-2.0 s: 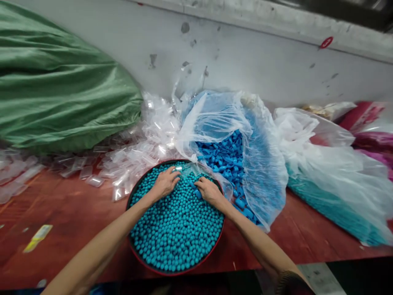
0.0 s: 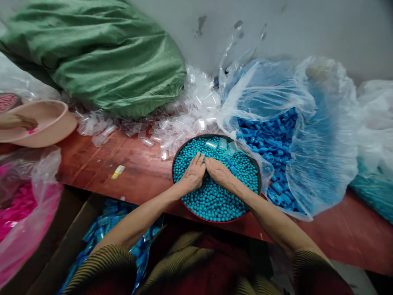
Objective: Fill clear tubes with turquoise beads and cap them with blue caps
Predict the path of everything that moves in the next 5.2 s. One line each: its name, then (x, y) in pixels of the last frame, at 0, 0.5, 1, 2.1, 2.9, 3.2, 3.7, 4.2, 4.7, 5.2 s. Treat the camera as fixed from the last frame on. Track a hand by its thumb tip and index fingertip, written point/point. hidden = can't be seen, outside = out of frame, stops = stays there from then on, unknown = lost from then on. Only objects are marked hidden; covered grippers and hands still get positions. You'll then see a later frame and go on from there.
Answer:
left hand: (202, 174)/(206, 169) (207, 178)/(207, 173) (209, 180)/(210, 168) (207, 180)/(210, 161) (207, 180)/(211, 157) (206, 180)/(209, 160) (209, 179)/(209, 161) (203, 174)/(200, 153) (200, 175)/(197, 153) (186, 171)/(190, 155)
right hand: (209, 164)/(205, 164) (222, 155)/(225, 149) (208, 164)/(204, 164) (210, 156)/(210, 160) (211, 160)/(204, 157) (214, 158)/(207, 153) (219, 152)/(209, 151) (192, 206)/(189, 204) (210, 181)/(202, 178) (219, 165)/(214, 160)

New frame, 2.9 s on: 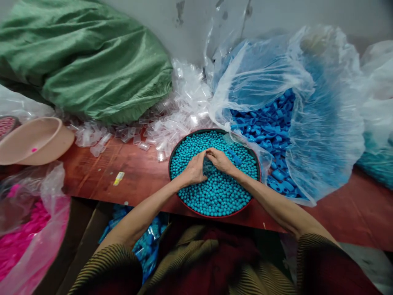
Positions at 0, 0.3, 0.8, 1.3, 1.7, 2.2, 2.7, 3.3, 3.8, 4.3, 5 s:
left hand: (205, 177)/(206, 152) (204, 176)/(206, 156) (207, 175)/(205, 157) (200, 171)/(195, 150) (198, 172)/(192, 151) (183, 170)/(185, 153) (188, 170)/(189, 151) (205, 167)/(200, 149) (211, 173)/(199, 150) (209, 170)/(198, 150) (203, 171)/(201, 165)
right hand: (206, 155)/(200, 154) (209, 154)/(203, 149) (213, 148)/(203, 147) (192, 203)/(190, 202) (208, 177)/(200, 175) (215, 160)/(210, 155) (215, 145)/(213, 150) (201, 148)/(197, 151) (200, 143)/(200, 147) (197, 158)/(193, 156) (216, 163)/(212, 160)

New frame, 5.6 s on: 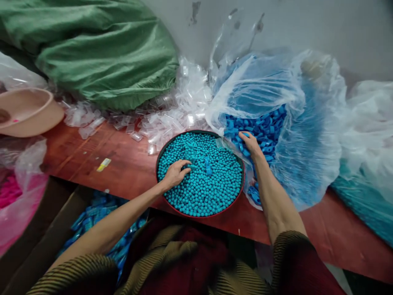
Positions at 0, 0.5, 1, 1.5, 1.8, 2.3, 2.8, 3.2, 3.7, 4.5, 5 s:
clear plastic tube: hidden hidden hidden (190, 163) (193, 167) (193, 167) (194, 171) (193, 175) (193, 173) (174, 175) (122, 172)
blue cap: hidden hidden hidden (210, 158) (200, 167) (196, 164) (197, 169) (195, 173) (195, 170) (178, 174) (125, 165)
handful of blue caps: hidden (214, 157) (205, 151) stops
left hand: (189, 169)/(192, 164) (190, 169)/(193, 165) (191, 169)/(195, 165) (191, 167)/(194, 165) (189, 168)/(192, 166) (193, 173)/(195, 159) (195, 176)/(198, 162) (194, 176)/(198, 169) (193, 176)/(196, 163) (173, 178)/(177, 168) (184, 164)/(184, 158)

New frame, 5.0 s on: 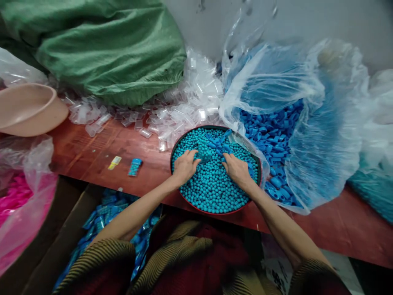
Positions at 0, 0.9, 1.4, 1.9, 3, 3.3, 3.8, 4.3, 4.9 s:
clear plastic tube: hidden (206, 156) (208, 160) (209, 161) (211, 167) (209, 162) (220, 166) (217, 172) (211, 176)
blue cap: hidden hidden (217, 153) (212, 156) (214, 166) (209, 158) (221, 163) (217, 165) (210, 169)
left hand: (199, 159)/(197, 153) (207, 158)/(206, 158) (213, 160)/(211, 159) (214, 161)/(214, 153) (215, 168)/(214, 160) (210, 160)/(208, 154) (219, 169)/(219, 156) (218, 169)/(220, 163) (216, 170)/(217, 166)
right hand: (225, 162)/(224, 155) (219, 161)/(216, 152) (218, 160)/(213, 151) (220, 162)/(210, 157) (218, 161)/(221, 154) (222, 164)/(223, 159) (219, 174)/(220, 160) (208, 179)/(215, 159) (204, 183)/(210, 163)

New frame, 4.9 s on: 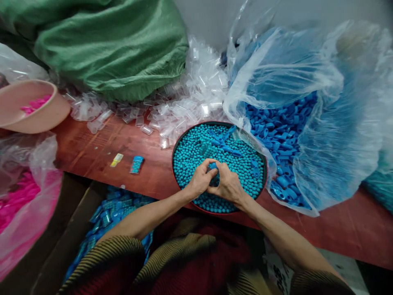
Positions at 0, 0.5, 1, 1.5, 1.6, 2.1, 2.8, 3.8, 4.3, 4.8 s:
clear plastic tube: (214, 175) (162, 165) (145, 165) stops
clear plastic tube: hidden hidden hidden (211, 151) (210, 151) (212, 153) (213, 154) (210, 158) (213, 159) (209, 169)
blue cap: (212, 167) (167, 161) (153, 159) stops
blue cap: hidden hidden hidden (236, 158) (236, 158) (231, 161) (219, 152) (213, 154) (214, 155) (209, 163)
left hand: (219, 169)/(220, 165) (169, 163)/(169, 154) (211, 154)/(211, 146) (212, 156)/(212, 146) (212, 156)/(212, 146) (213, 157)/(215, 152) (215, 156)/(216, 151) (216, 160)/(215, 152) (217, 164)/(218, 148) (213, 167)/(214, 162)
right hand: (206, 182)/(212, 161) (216, 163)/(215, 155) (233, 159)/(229, 155) (232, 162)/(234, 158) (233, 163)/(234, 156) (230, 164)/(228, 162) (223, 154)/(220, 154) (222, 162)/(217, 157) (208, 172)/(212, 149) (200, 177)/(206, 157)

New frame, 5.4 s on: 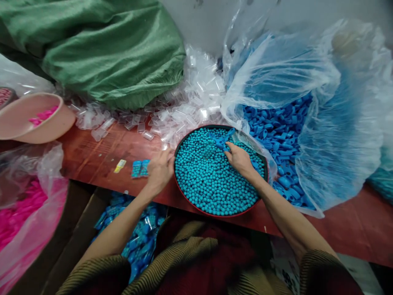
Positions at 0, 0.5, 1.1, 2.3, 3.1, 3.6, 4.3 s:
clear plastic tube: (180, 168) (153, 165) stops
clear plastic tube: hidden hidden (212, 152) (211, 161) (213, 167) (202, 171) (158, 168)
blue cap: (183, 163) (159, 160) (159, 160) (159, 160) (159, 160) (159, 160) hidden
blue cap: hidden hidden (226, 151) (213, 156) (213, 160) (201, 165) (164, 163)
left hand: (174, 157)/(174, 149) (208, 151)/(207, 146) (214, 155)/(213, 152) (215, 160)/(215, 154) (216, 164)/(218, 156) (202, 167)/(204, 161) (207, 149)/(205, 143)
right hand: (226, 152)/(224, 144) (232, 160)/(221, 156) (226, 156)/(226, 154) (220, 162)/(213, 159) (206, 176)/(212, 154) (202, 176)/(204, 160) (225, 150)/(224, 151)

